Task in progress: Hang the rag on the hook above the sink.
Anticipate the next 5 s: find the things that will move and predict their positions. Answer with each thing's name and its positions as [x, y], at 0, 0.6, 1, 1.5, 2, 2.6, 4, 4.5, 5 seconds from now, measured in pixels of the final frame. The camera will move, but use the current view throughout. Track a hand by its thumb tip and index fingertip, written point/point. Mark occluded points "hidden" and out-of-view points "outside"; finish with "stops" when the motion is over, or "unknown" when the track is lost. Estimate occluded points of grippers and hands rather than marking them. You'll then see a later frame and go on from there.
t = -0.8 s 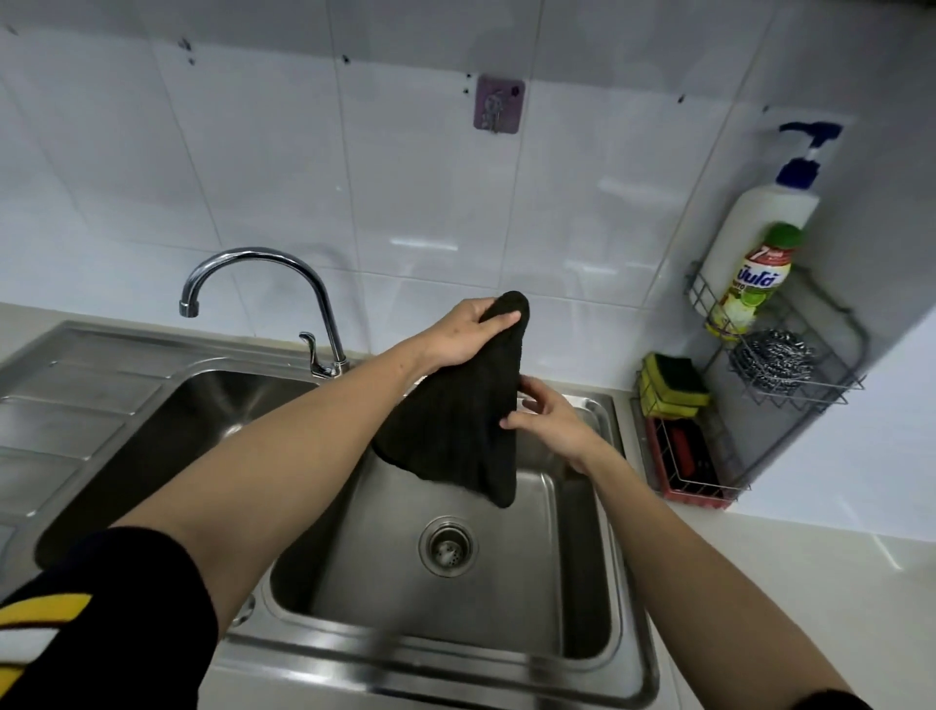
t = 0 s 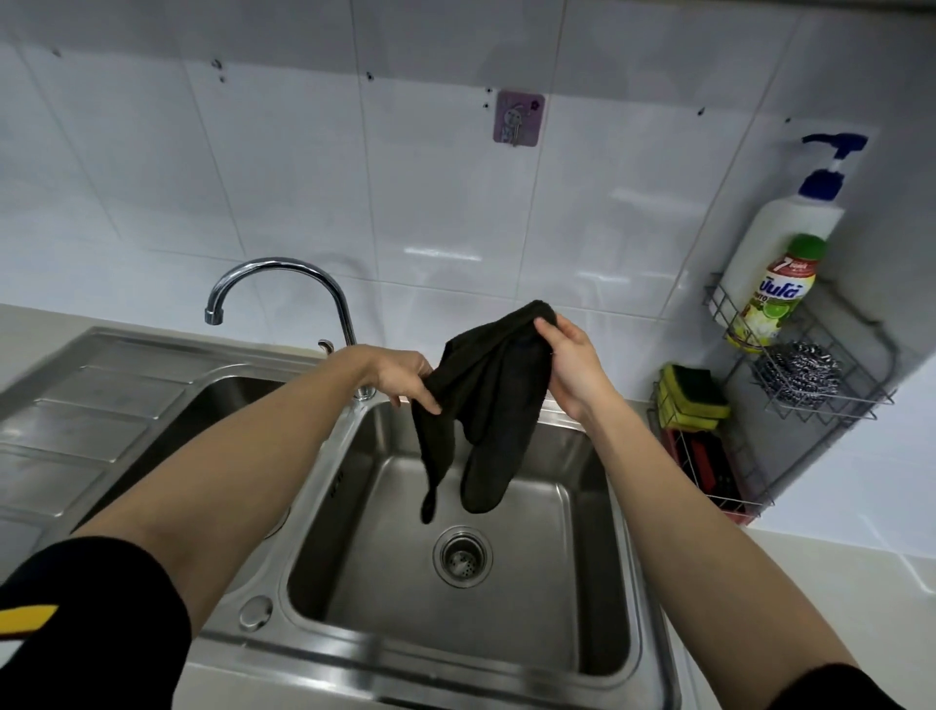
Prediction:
black rag with hanging loop: [490, 392] [480, 425] [465, 431] [502, 416] [477, 428] [490, 414] [483, 288] [480, 298] [480, 296]
left hand: [436, 414]/[440, 410] [483, 320]/[492, 326] [512, 348]/[520, 352] [444, 357]/[449, 346] [493, 302]/[481, 287] [501, 314]/[502, 305] [507, 149]/[506, 150] [503, 164]/[503, 168] [477, 196]/[487, 228]
right hand: [533, 321]/[524, 317] [551, 385]/[530, 398] [504, 390]/[497, 375] [519, 350]/[508, 349] [511, 344]/[511, 361] [522, 309]/[515, 309] [530, 142]/[525, 157] [524, 159]/[517, 168] [520, 202]/[504, 192]

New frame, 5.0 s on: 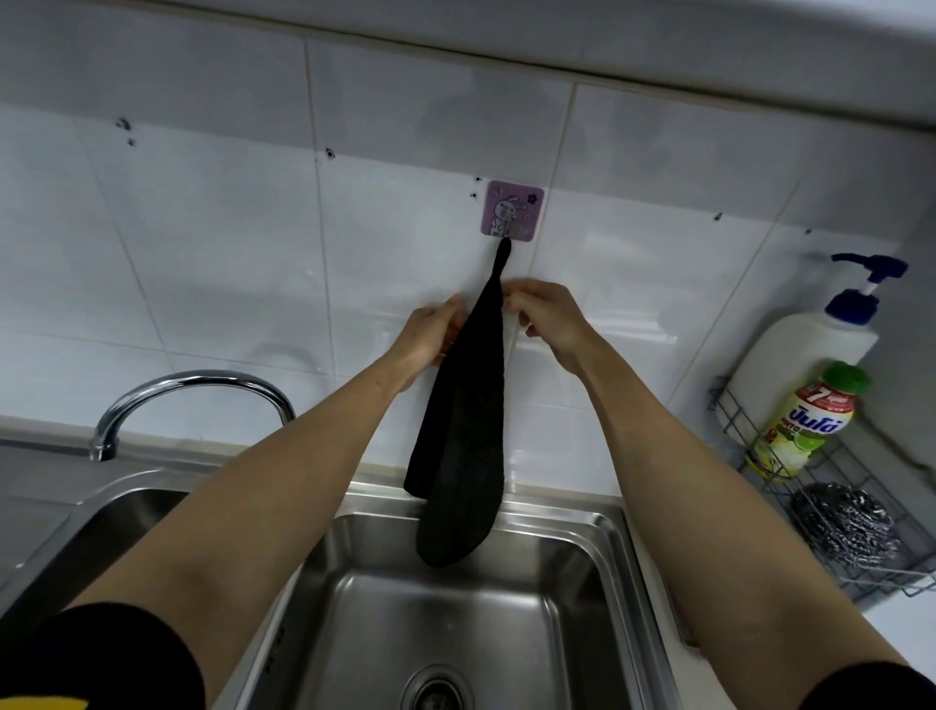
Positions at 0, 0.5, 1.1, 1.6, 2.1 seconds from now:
black rag with hanging loop: [465, 414] [463, 427] [486, 429] [481, 422] [476, 418]
left hand: [461, 294]/[472, 330] [445, 395]/[441, 393] [391, 450]/[394, 447] [395, 402]/[391, 395] [411, 401]/[404, 384]
right hand: [513, 304]/[494, 293] [523, 386]/[527, 387] [576, 437]/[576, 428] [575, 406]/[581, 402] [562, 400]/[574, 395]

